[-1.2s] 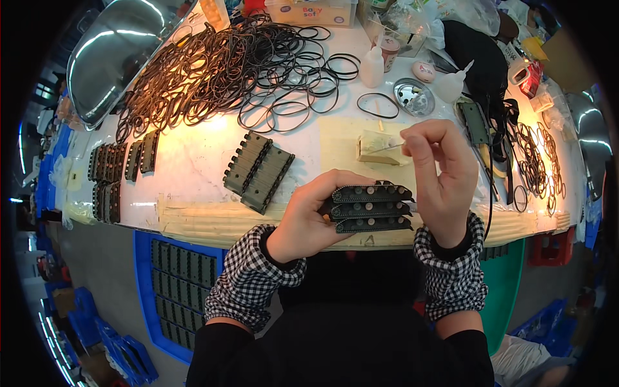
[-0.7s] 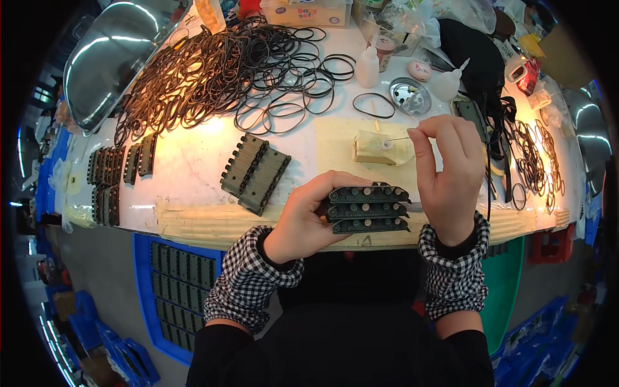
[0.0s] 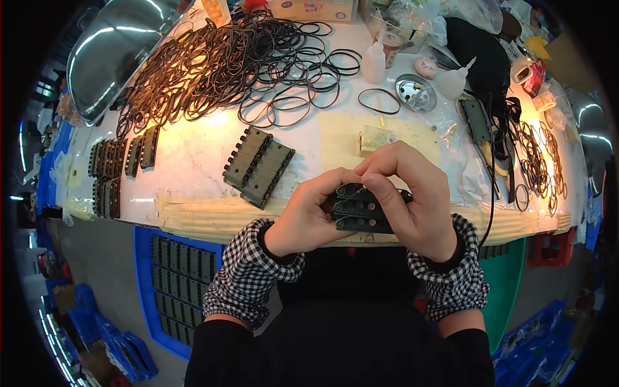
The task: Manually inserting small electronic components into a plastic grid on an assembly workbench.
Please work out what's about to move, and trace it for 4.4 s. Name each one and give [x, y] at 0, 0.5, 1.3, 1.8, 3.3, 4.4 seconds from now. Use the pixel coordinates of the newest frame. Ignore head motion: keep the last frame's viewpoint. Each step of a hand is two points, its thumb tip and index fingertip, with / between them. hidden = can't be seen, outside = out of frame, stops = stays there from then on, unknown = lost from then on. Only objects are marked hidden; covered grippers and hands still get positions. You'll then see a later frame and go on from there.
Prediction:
stack of dark green toy tank track assemblies: [366, 208] [372, 208] [373, 208] [363, 209] [365, 203] [350, 203]
thin metal applicator needle: [355, 193] [391, 155] [395, 165] [354, 208] hidden hidden
left hand: [365, 223]/[367, 185] [365, 224]/[371, 183] [366, 224]/[371, 184] [365, 223]/[365, 185] [365, 226]/[366, 144] [339, 224]/[343, 148]
right hand: [365, 178]/[373, 178] [401, 144]/[404, 145] [405, 156]/[415, 155] [363, 195]/[373, 190] [377, 216]/[391, 155] [385, 219]/[383, 178]

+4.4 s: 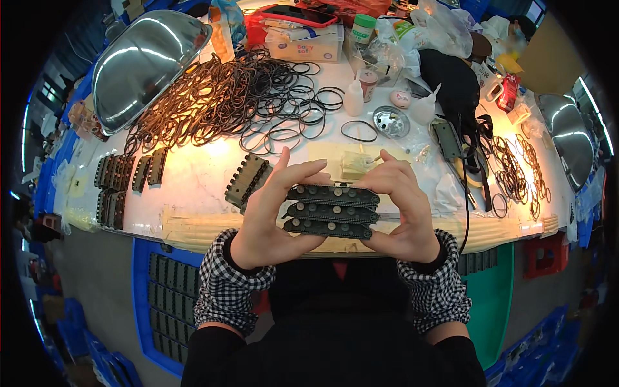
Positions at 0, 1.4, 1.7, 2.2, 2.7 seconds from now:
stack of dark green toy tank track assemblies: [332, 211] [319, 195] stops
left hand: [324, 231]/[323, 165] [315, 211]/[311, 172] stops
right hand: [363, 226]/[357, 189] [397, 156]/[392, 159] [393, 154]/[388, 158] [397, 158]/[389, 161] [395, 165]/[388, 166]

